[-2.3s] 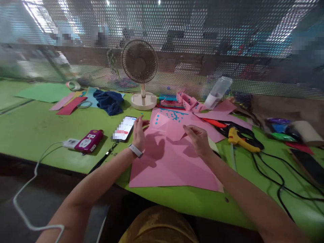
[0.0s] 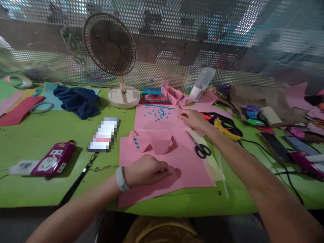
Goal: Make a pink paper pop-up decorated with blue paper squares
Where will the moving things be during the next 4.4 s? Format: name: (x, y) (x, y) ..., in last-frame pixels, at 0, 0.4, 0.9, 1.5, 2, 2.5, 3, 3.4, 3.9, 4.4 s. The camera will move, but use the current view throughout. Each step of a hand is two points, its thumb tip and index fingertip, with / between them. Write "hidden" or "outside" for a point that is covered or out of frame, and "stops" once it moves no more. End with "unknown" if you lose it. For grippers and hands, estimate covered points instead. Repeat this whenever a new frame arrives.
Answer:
folded pink paper pop-up: (152, 141) (151, 141) (152, 130) (149, 129) (150, 130) stops
yellow hot glue gun: (223, 128) (223, 128) (223, 128) (219, 129) (243, 113) (198, 131) (185, 138) stops
left hand: (170, 173)/(166, 176) (164, 165)/(154, 173) (166, 148)/(167, 140) (158, 140)/(155, 130) (158, 141)/(153, 126) (159, 142)/(155, 130) (159, 142)/(157, 134) (160, 143)/(158, 134) (160, 142)/(159, 137) (160, 143)/(159, 137)
right hand: (179, 119)/(182, 118) (163, 144)/(162, 142) (169, 136)/(168, 140) (227, 141)/(223, 134) (239, 121)/(239, 116) (189, 144)/(184, 139) (177, 149)/(175, 144) stops

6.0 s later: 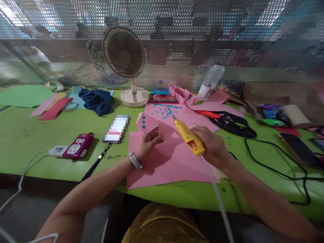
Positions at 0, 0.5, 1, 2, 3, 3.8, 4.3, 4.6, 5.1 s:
yellow hot glue gun: (189, 137) (231, 130) (235, 133) stops
right hand: (192, 142)/(188, 135) (237, 137)/(233, 128) (235, 121)/(232, 119) (172, 110)/(170, 112) (172, 108)/(171, 108) (171, 106)/(169, 107) (168, 131)/(167, 133) (167, 136)/(165, 137) (167, 137)/(166, 137)

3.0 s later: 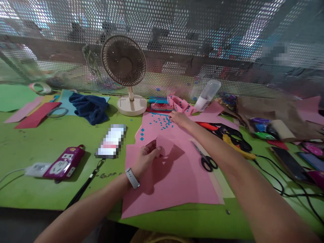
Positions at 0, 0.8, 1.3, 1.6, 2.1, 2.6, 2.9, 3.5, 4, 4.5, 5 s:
folded pink paper pop-up: (156, 139) (156, 139) (158, 143) (157, 144) (156, 144) (156, 143) (157, 144) stops
left hand: (164, 148)/(163, 143) (164, 147)/(162, 143) (167, 151)/(164, 146) (166, 152)/(163, 150) (168, 152)/(165, 150) (169, 152)/(165, 148) (170, 155)/(168, 150) (171, 156)/(168, 147) (170, 153)/(167, 149) (170, 152)/(166, 152) (169, 152)/(166, 152)
right hand: (171, 119)/(170, 118) (170, 117)/(168, 118) (171, 148)/(169, 148) (168, 151)/(166, 152) (168, 152)/(167, 152) (169, 152)/(167, 152) (170, 149)/(169, 150) (169, 149)/(168, 150) (172, 146)/(172, 146) (170, 148)/(169, 148) (170, 148)/(169, 149)

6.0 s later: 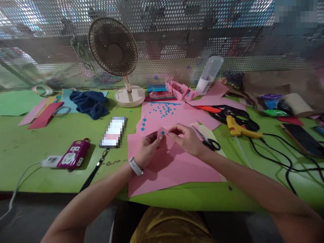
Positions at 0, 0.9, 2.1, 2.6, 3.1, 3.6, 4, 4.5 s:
small blue paper square: (163, 133) (164, 133) (164, 134) (164, 134) (164, 132) (165, 130) (161, 128) (160, 127)
right hand: (168, 133)/(168, 134) (168, 133)/(167, 134) (167, 135)/(167, 136) (168, 136)/(166, 136) (166, 138)/(163, 137) (170, 130)/(167, 131) (175, 122)/(173, 125) (177, 111)/(178, 112)

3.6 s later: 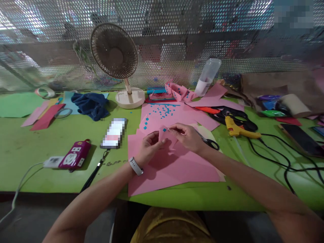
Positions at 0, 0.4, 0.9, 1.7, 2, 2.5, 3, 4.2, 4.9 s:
yellow hot glue gun: (236, 129) (236, 129) (236, 129) (236, 129) (234, 127) (246, 115) hidden hidden (190, 143)
left hand: (167, 140)/(166, 133) (165, 136)/(164, 134) (164, 135)/(163, 134) (165, 136)/(163, 130) (165, 136)/(164, 132) (165, 136)/(164, 136) (167, 137)/(165, 141) stops
right hand: (169, 131)/(166, 131) (174, 123)/(172, 126) (177, 112)/(177, 113) (253, 118)/(252, 113) (239, 134)/(232, 124) (231, 118)/(233, 115) unknown

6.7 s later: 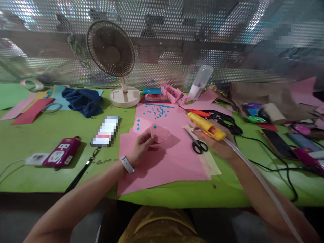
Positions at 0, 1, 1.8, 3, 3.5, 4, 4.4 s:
yellow hot glue gun: (208, 128) (225, 130) stops
right hand: (195, 132)/(198, 130) (186, 116)/(185, 117) (165, 110)/(164, 111) (163, 109)/(161, 111) (166, 107)/(165, 109) (165, 108)/(164, 110) (163, 110)/(163, 108)

